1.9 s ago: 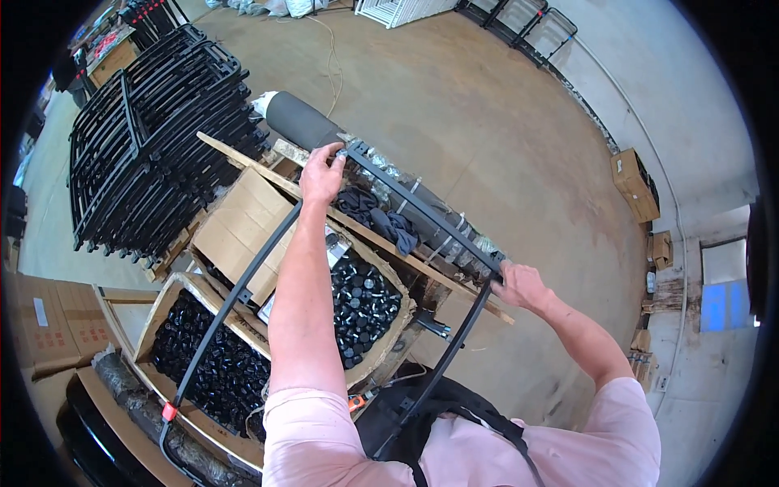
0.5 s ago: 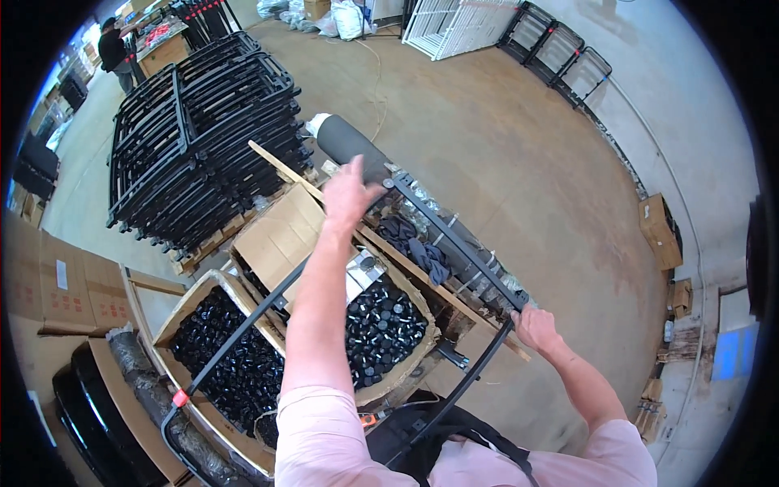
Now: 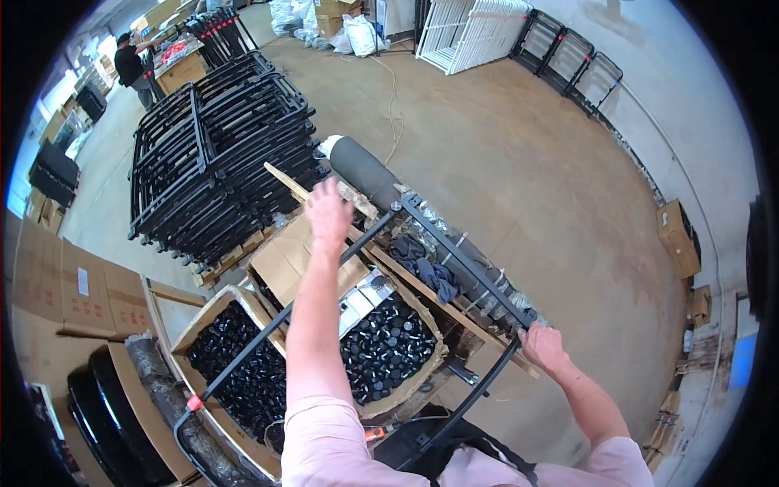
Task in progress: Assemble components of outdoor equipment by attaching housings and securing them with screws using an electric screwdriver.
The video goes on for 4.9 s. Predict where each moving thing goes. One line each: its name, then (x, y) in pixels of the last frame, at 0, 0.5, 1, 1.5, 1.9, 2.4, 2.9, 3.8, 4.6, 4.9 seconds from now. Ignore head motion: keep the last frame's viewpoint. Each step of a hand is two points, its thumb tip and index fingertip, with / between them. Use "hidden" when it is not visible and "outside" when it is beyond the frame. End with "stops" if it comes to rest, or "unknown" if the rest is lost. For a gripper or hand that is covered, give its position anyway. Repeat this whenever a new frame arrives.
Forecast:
black tubular metal frame with red clips: (268, 329) (268, 330) (283, 303) (285, 280) (279, 296) (280, 283) (274, 309) stops
left hand: (368, 201)/(345, 182) (404, 212)/(390, 203) (365, 303)/(356, 300) outside outside outside outside outside outside outside
right hand: (521, 332)/(535, 336) (521, 340)/(533, 336) (524, 327)/(534, 321) (522, 317)/(532, 312) (515, 400)/(526, 385) (462, 390)/(479, 379) outside outside outside outside

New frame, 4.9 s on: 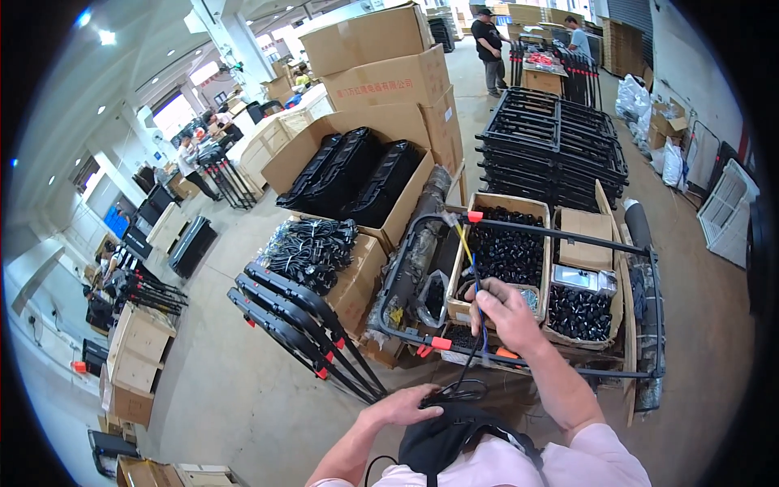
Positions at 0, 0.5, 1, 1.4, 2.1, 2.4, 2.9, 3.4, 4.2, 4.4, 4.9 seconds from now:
black power cord with colored wire ends: (463, 377) (435, 369) (419, 353) (394, 369) (415, 373) (411, 374) (406, 372) (405, 373) (401, 373) (403, 375) (404, 365)
left hand: (436, 400)/(434, 393) (425, 353)/(442, 348) (381, 345)/(394, 334) (366, 342)/(381, 343) (408, 348)/(412, 350) (408, 348)/(413, 352) (407, 347)/(412, 354) (404, 350)/(409, 353) (401, 386)/(408, 383) (403, 383)/(407, 386) (396, 379)/(401, 383)
right hand: (481, 293)/(470, 304) (440, 377)/(433, 373) (432, 367)/(433, 362) (410, 378)/(410, 372) (419, 380)/(421, 377) (416, 380)/(418, 378) (409, 379)/(413, 376) (407, 380)/(412, 379) (401, 362)/(404, 369) (405, 352)/(411, 356) (414, 329)/(420, 336)

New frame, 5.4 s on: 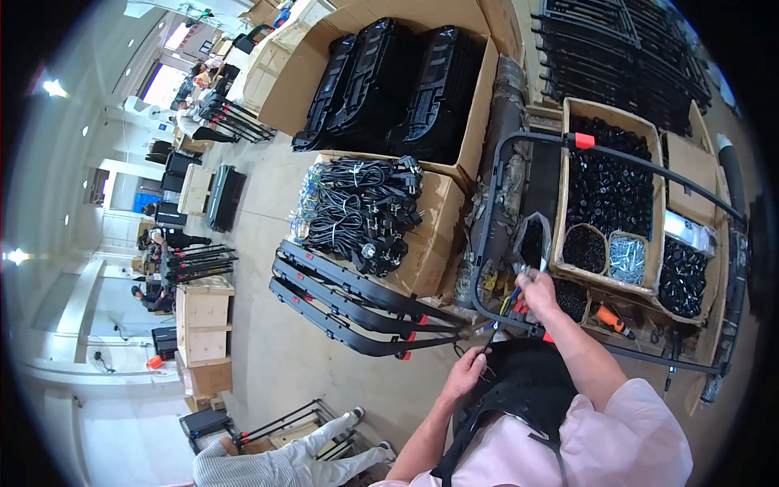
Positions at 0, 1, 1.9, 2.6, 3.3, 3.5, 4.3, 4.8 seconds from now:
black power cord with colored wire ends: (497, 326) (503, 297) (505, 295) (508, 298) (503, 302) (503, 296) (507, 319) (496, 329)
small black cord clip: hidden hidden hidden hidden (509, 274) (489, 321) (515, 348) (503, 324)
left hand: (483, 356)/(489, 353) (498, 323)/(505, 325) (503, 323)/(507, 328) (504, 322)/(509, 327) (503, 319)/(508, 324) stops
right hand: (515, 280)/(514, 287) (499, 257)/(504, 255) (536, 245)/(535, 245) (532, 249)/(534, 250) (510, 277)/(512, 272) (492, 329)/(493, 318) (517, 352)/(516, 346) (507, 321)/(502, 321)

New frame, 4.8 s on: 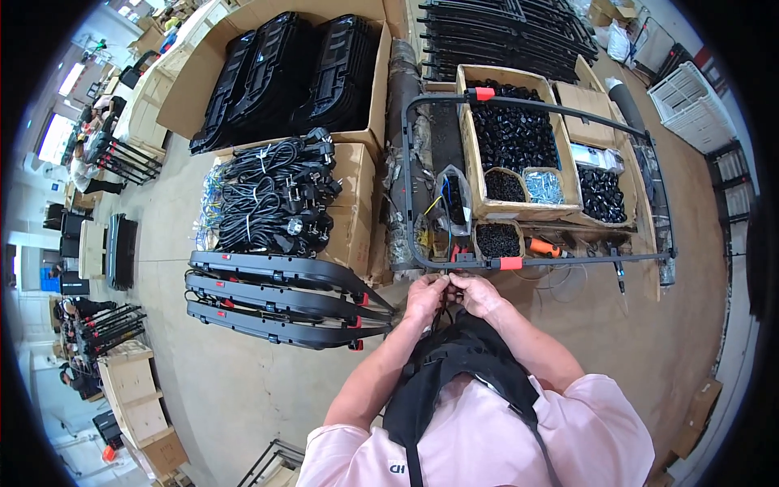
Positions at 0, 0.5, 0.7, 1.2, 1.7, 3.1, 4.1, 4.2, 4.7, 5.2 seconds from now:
black power cord with colored wire ends: (443, 286) (454, 274) (452, 277) (460, 267) (454, 270) (441, 288) (428, 306) (428, 306) (420, 297) (420, 264)
red-handled pliers: (459, 252) (459, 252) hidden hidden hidden (458, 250) (460, 301) (461, 301) (458, 299) (458, 306)
left hand: (446, 275)/(448, 279) (446, 285)/(448, 285) (444, 288)/(446, 284) (443, 290)/(446, 286) (440, 288)/(445, 285) (436, 300)/(442, 303) (442, 281)/(448, 286) (442, 281)/(447, 287) (436, 280)/(439, 281) (439, 263)/(444, 274)
right hand: (451, 274)/(446, 276) (457, 279)/(451, 270) (448, 284)/(439, 276) (451, 280)/(450, 272) (444, 288)/(440, 283) (450, 254)/(466, 249) (466, 319)/(470, 289) (465, 320)/(470, 288) (465, 318)/(467, 283) (459, 329)/(471, 281)

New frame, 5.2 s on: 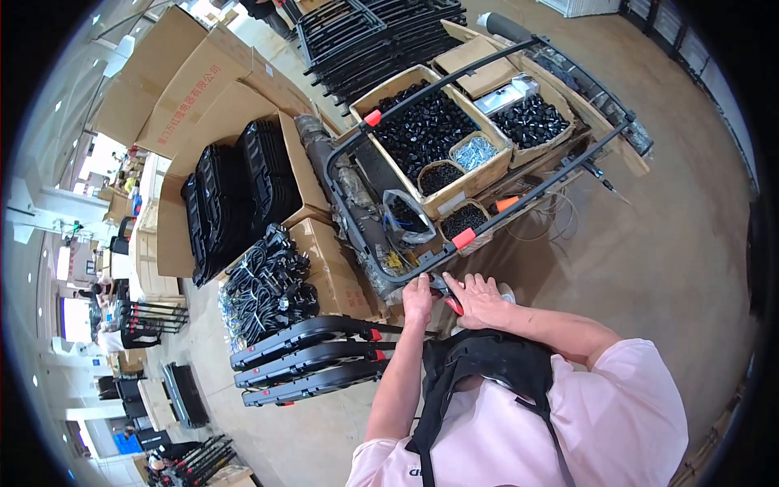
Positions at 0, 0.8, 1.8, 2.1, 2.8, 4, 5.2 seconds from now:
black power cord with colored wire ends: (428, 282) (405, 319) (394, 313) (398, 288) (349, 155) stops
red-handled pliers: (449, 300) (441, 298) (446, 289) (471, 288) (454, 270) (448, 257) (448, 257)
black vented plastic housing: hidden hidden hidden hidden hidden (320, 190) (366, 207)
left hand: (421, 273)/(432, 279) (419, 248)/(412, 256) (413, 245)/(409, 255) (414, 244)/(408, 250) (341, 220)/(336, 218) (339, 243)/(328, 241) (398, 248)/(389, 241)
right hand: (466, 318)/(451, 272) (453, 314)/(435, 282) (462, 310)/(454, 293) (476, 307)/(477, 297) (452, 286)/(452, 285) (381, 197)/(385, 193) (442, 216)/(443, 217)

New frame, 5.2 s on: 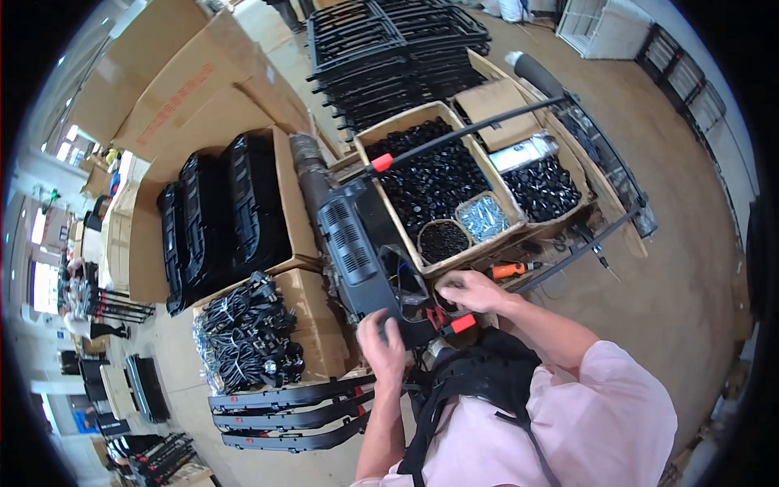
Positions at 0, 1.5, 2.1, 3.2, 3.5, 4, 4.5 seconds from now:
orange electric screwdriver: (509, 269) (516, 264) (558, 291) (468, 268) (424, 265) (366, 257) (337, 253)
handful of small black screws: hidden hidden (461, 291) (427, 299) (401, 294) (380, 284) hidden
left hand: (394, 322)/(384, 314) (463, 290)/(461, 295) (466, 274)/(470, 283) (405, 289)/(418, 286) (383, 285)/(391, 278) (362, 279)/(372, 270) (362, 296)/(355, 293)
right hand: (443, 295)/(442, 291) (495, 267)/(499, 275) (539, 298)/(536, 293) (458, 285)/(442, 253) (422, 281)/(405, 250) (364, 275)/(351, 246) (339, 269)/(330, 246)

